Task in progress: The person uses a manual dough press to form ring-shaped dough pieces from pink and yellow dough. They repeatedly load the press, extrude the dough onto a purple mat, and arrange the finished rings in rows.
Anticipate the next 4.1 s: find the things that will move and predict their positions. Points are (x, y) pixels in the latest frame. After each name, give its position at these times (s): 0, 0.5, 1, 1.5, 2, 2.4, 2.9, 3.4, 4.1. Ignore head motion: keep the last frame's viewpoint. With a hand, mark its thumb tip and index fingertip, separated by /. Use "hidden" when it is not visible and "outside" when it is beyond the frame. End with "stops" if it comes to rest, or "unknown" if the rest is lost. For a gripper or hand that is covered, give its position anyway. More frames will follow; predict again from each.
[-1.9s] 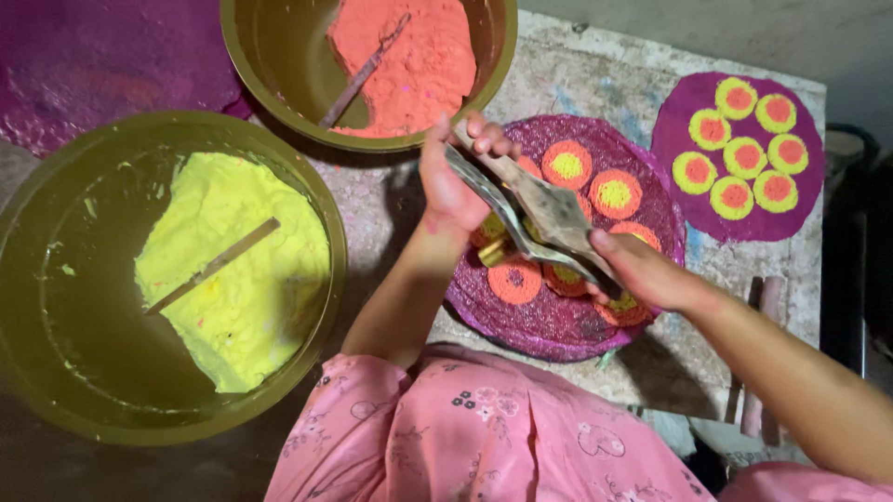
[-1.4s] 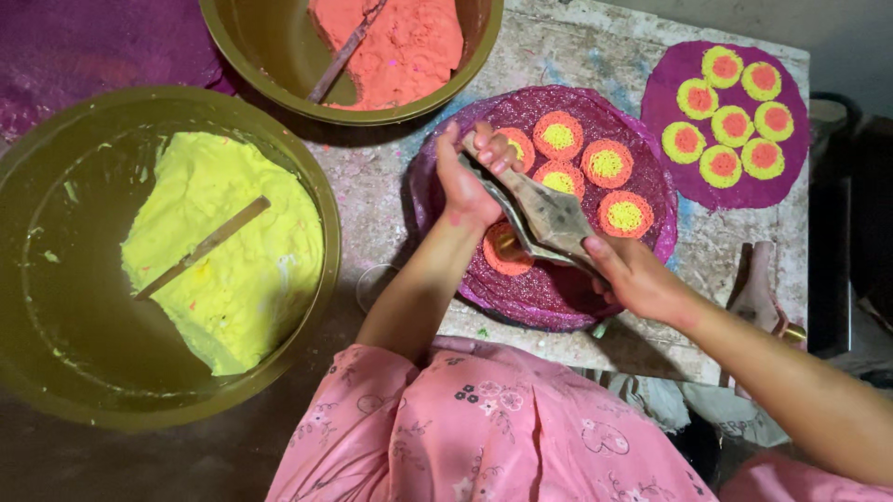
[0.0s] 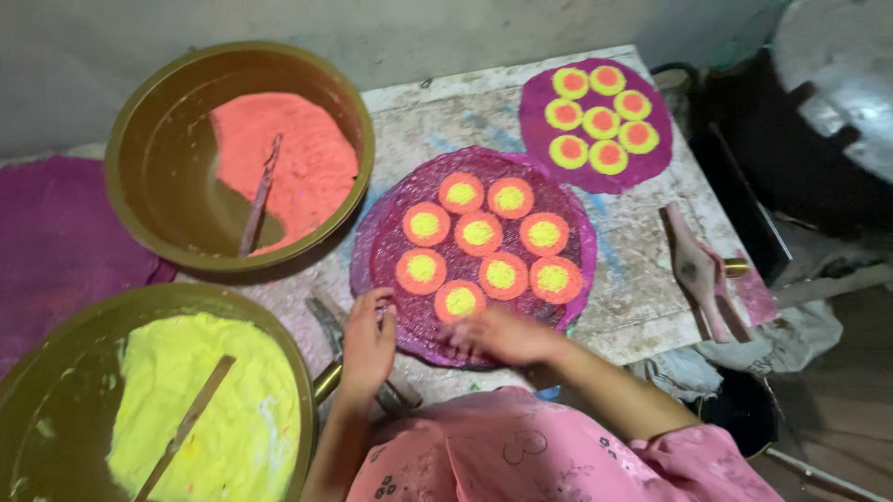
purple mesh mat with pink dough rings: (477, 254) (478, 257) (485, 258) (484, 256) (644, 133) (608, 95) (536, 124) stops
left hand: (390, 308)/(388, 292) (397, 282)/(377, 260) (390, 261)/(368, 243) (396, 248)/(384, 249) (552, 110)/(541, 119) (550, 54)/(531, 45) (476, 85)/(463, 75) (398, 274)/(369, 250) (375, 315)/(335, 289)
right hand: (458, 328)/(447, 331) (546, 186)/(552, 168) (547, 183)/(553, 175) (556, 178)/(559, 172) (750, 49)/(755, 53) outside (616, 48)/(628, 19) (595, 241)/(602, 222) (593, 281)/(605, 256)

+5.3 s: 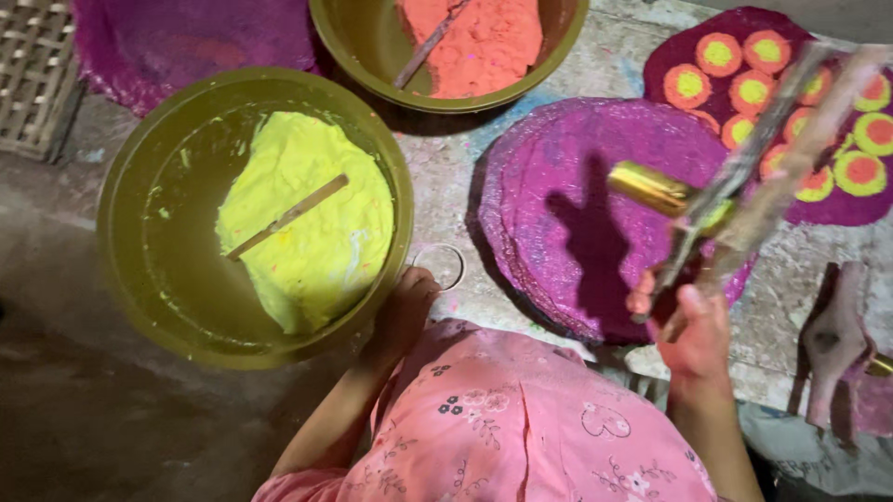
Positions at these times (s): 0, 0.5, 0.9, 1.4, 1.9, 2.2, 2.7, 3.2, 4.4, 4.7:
wooden dough press with brass barrel: (726, 206) (669, 223) (442, 345) (308, 337) (251, 249) (202, 216) (175, 221) (144, 253) (139, 261) (140, 250)
thin white ring mold: (438, 266) (576, 233) stops
flat wooden spatula with yellow dough: (287, 216) (287, 216) (287, 216) (287, 216) (287, 216) (287, 216) (287, 216) (290, 220) (275, 260) (333, 205)
left hand: (444, 300)/(440, 288) (561, 284)/(578, 231) (407, 409)/(449, 345) (271, 370)/(293, 315) (211, 302)/(244, 275) (241, 257)/(229, 225) (187, 238)/(145, 213) (142, 254)/(78, 235) (145, 263)/(87, 253) (127, 255)/(71, 240)
right hand: (682, 293)/(666, 251) (647, 310)/(635, 300) (521, 335)/(487, 270) (371, 317)/(371, 317) (265, 158)/(205, 136) (211, 174)/(151, 151) (196, 202)/(168, 189) (241, 217)/(193, 219) (251, 278)/(261, 277) (282, 225)/(282, 225)

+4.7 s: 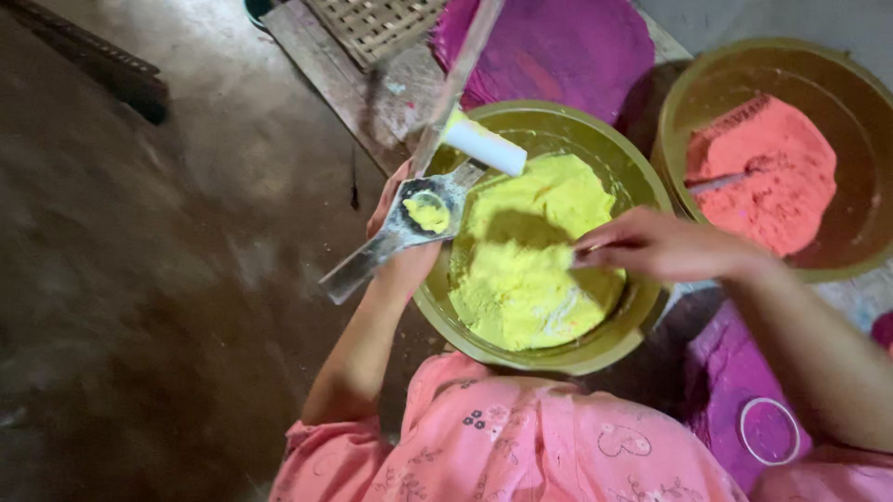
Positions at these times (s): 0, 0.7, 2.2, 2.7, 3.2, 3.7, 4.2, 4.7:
wooden dough press with brass barrel: (433, 195) (514, 249) (467, 140) (600, 253) (574, 315) (785, 329) outside outside
flat wooden spatula with yellow dough: (575, 257) (554, 271) (523, 230) (515, 238) (508, 246) stops
left hand: (446, 201)/(424, 165) (527, 289)/(533, 239) (471, 171)/(463, 121) (564, 302)/(576, 279) (580, 332)/(585, 323) (732, 330)/(761, 280) (770, 404)/(772, 374) (816, 402)/(820, 374)
right hand: (587, 264)/(569, 259) (616, 301)/(598, 275) (575, 271)/(560, 234) (737, 221)/(722, 129) (621, 345)/(648, 283) (845, 480)/(753, 385) outside outside

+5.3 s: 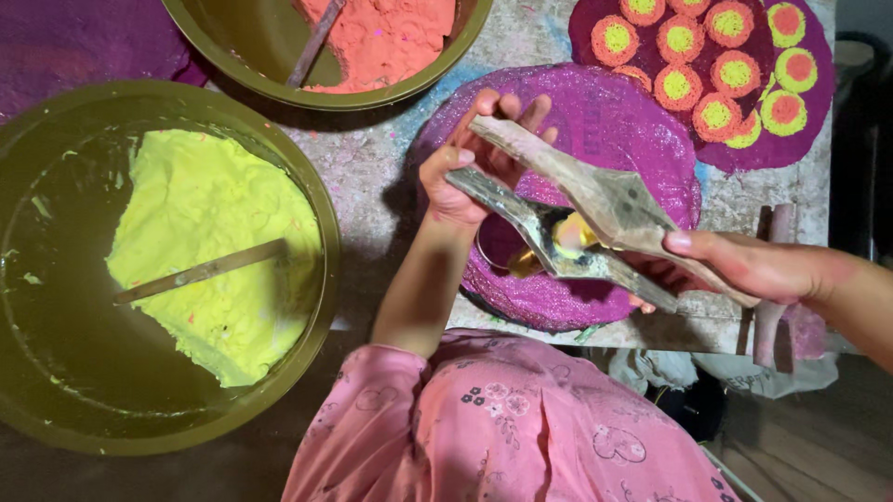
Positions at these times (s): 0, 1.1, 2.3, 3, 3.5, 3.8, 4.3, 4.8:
wooden dough press with brass barrel: (583, 226) (529, 199) (756, 273) (728, 256) (574, 240) (542, 187) (544, 182) (523, 191)
thin white ring mold: (505, 240) (505, 240) (505, 240) (507, 206) (507, 219) stops
left hand: (467, 160)/(484, 119) (421, 98)/(440, 103) (483, 165)/(440, 98) (499, 243)/(502, 236) (449, 130)/(524, 97) (407, 90)/(441, 105) (427, 95)/(449, 115) (404, 101)/(429, 125)
right hand: (669, 239)/(631, 262) (588, 221)/(587, 261) (823, 355)/(690, 303) (788, 326)/(663, 284) (645, 245)/(596, 274) (605, 190)/(603, 248) (596, 189)/(610, 230) (574, 202)/(589, 247)

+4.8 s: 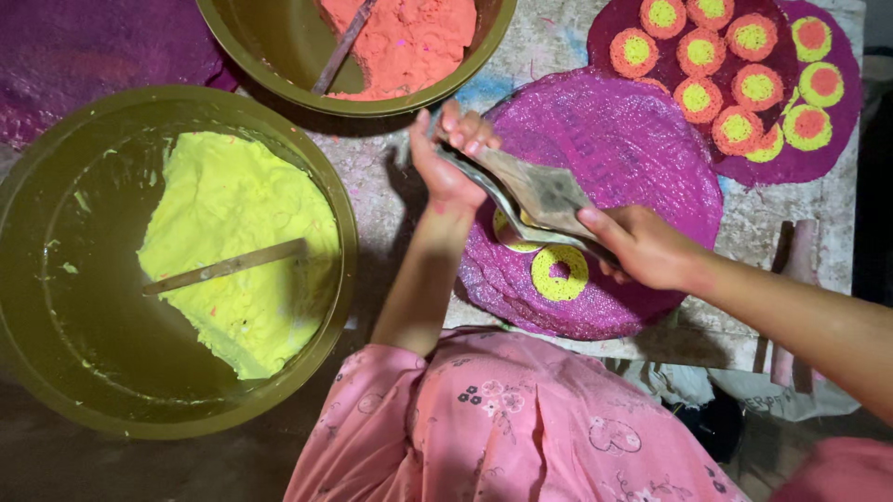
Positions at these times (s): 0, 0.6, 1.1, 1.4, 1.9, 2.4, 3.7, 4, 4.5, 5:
wooden dough press with brass barrel: (537, 198) (752, 209) (764, 256) (736, 236) (666, 231) (533, 181) (647, 161) (725, 205) (693, 195) (339, 453)
thin white ring mold: (522, 224) (524, 223) (530, 151) (517, 181) (516, 208) (515, 210) (515, 210) (517, 207) (535, 112) (535, 112)
left hand: (424, 109)/(447, 131) (528, 261)/(535, 170) (495, 165)/(459, 101) (494, 222)/(506, 194) (511, 229)/(512, 196) (436, 89)/(456, 109) (538, 187)/(528, 125) (524, 243)/(521, 156) (589, 247)/(634, 162) (344, 464)/(369, 426)
right hand: (588, 210)/(602, 255) (823, 266)/(722, 251) (815, 319)/(703, 299) (785, 295)/(685, 286) (722, 276)/(647, 279) (596, 185)/(607, 239) (716, 193)/(696, 228) (778, 265)/(701, 273) (695, 296)/(666, 301) (416, 476)/(432, 381)

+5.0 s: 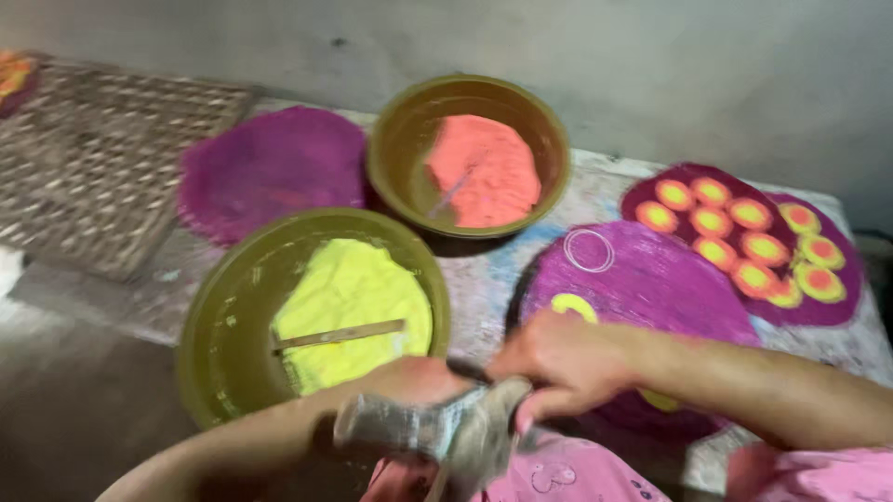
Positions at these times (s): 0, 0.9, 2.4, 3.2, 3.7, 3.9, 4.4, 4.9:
wooden dough press with brass barrel: (460, 432) (246, 327) (259, 327) (290, 318) (287, 325) (297, 324) (246, 322) (212, 318)
flat wooden spatula with yellow dough: (339, 335) (339, 335) (342, 316) (305, 318) (297, 314) (309, 332) (268, 310) (246, 288)
left hand: (461, 446)/(477, 424) (271, 358)/(265, 343) (278, 343)/(245, 305) (300, 332)/(284, 304) (294, 333)/(273, 290) (305, 339)/(298, 289) (266, 329)/(238, 282) (245, 320)/(198, 291)
right hand: (526, 438)/(532, 383) (339, 296)/(325, 273) (386, 302)/(372, 302) (373, 305)/(352, 297) (362, 304)/(345, 296) (334, 334)/(317, 321) (332, 296)/(304, 289) (306, 297)/(278, 278)

